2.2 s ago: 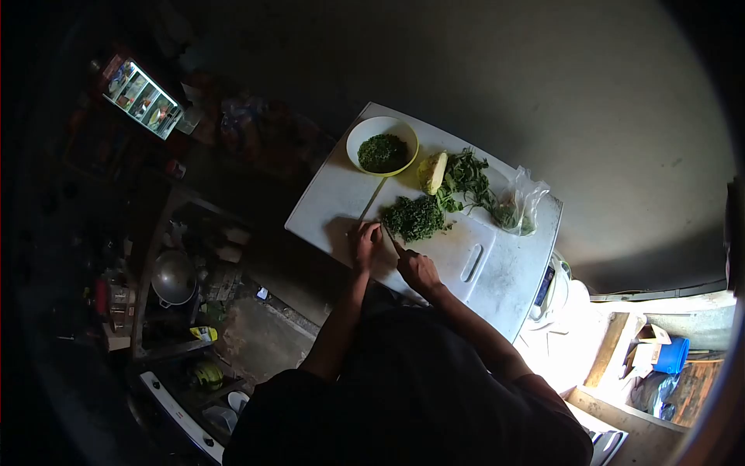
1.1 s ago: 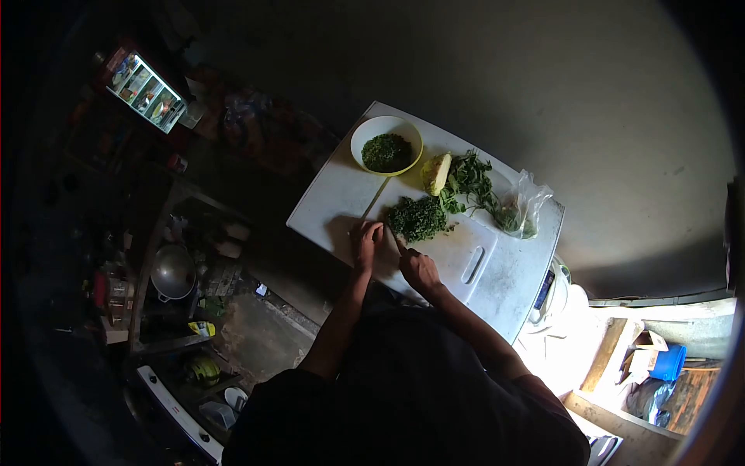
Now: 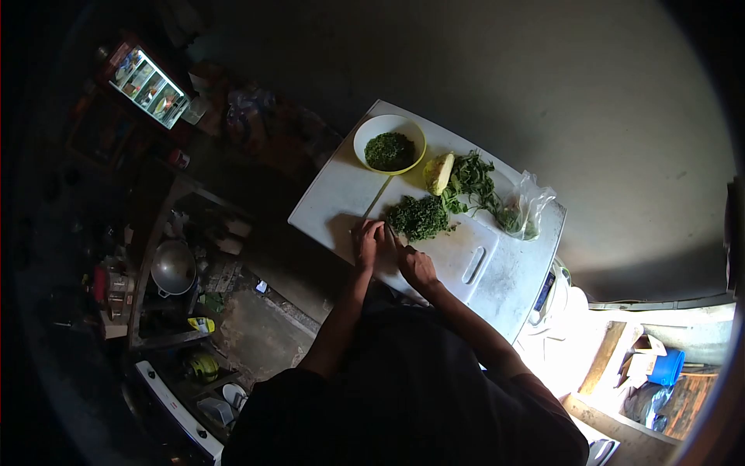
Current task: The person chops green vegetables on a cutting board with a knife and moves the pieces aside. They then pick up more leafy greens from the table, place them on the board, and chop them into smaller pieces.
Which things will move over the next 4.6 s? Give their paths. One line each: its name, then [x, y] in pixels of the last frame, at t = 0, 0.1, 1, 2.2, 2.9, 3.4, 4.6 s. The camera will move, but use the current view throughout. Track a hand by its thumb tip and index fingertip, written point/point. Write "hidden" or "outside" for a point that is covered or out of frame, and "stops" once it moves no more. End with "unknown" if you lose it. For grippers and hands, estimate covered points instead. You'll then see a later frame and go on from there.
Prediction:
right hand: [400, 255]/[403, 254] [402, 255]/[405, 252] [397, 259]/[394, 240] stops

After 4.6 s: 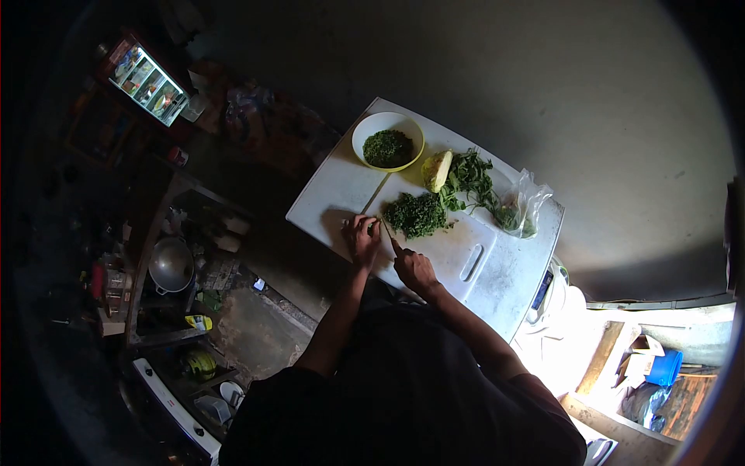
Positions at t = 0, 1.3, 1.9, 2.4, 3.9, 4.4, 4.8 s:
right hand: [397, 258]/[395, 236] [396, 256]/[399, 252] [397, 257]/[394, 236] [399, 259]/[393, 238] [399, 259]/[394, 242] [399, 259]/[401, 258] [400, 257]/[395, 234]

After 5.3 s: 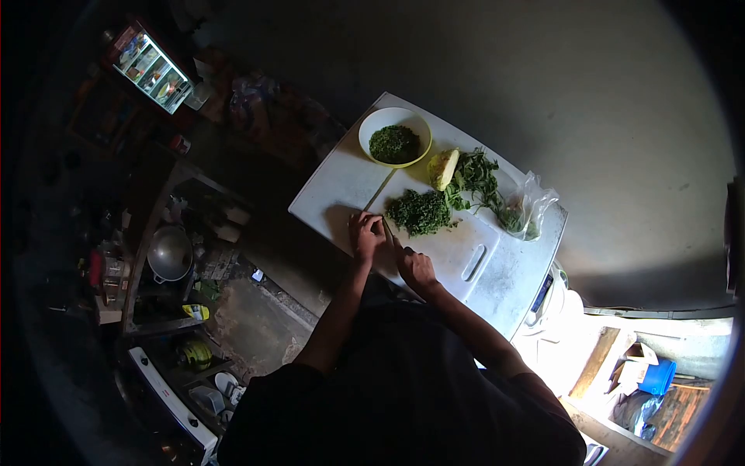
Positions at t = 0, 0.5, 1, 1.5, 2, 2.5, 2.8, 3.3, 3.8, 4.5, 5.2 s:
right hand: [401, 256]/[396, 236] [402, 257]/[396, 238] [404, 256]/[398, 234] [398, 248]/[394, 237] [401, 254]/[403, 253] [403, 257]/[398, 236] [400, 255]/[400, 247] [402, 255]/[397, 235] [402, 251]/[402, 245] [397, 251]/[392, 233] [401, 255]/[396, 235]

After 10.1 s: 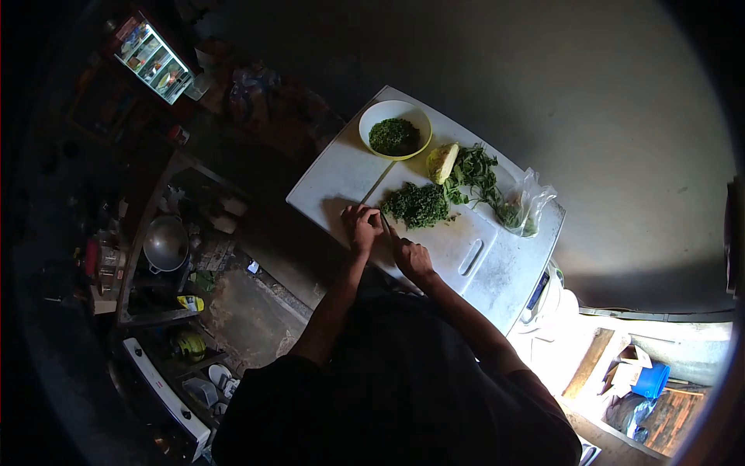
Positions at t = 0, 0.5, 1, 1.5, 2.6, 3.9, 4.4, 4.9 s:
right hand: [397, 248]/[393, 229] [400, 249]/[395, 225] [399, 245]/[401, 247] [400, 248]/[395, 233] [398, 246]/[394, 222] [396, 248]/[394, 225] [398, 251]/[394, 228] [397, 244]/[393, 222]

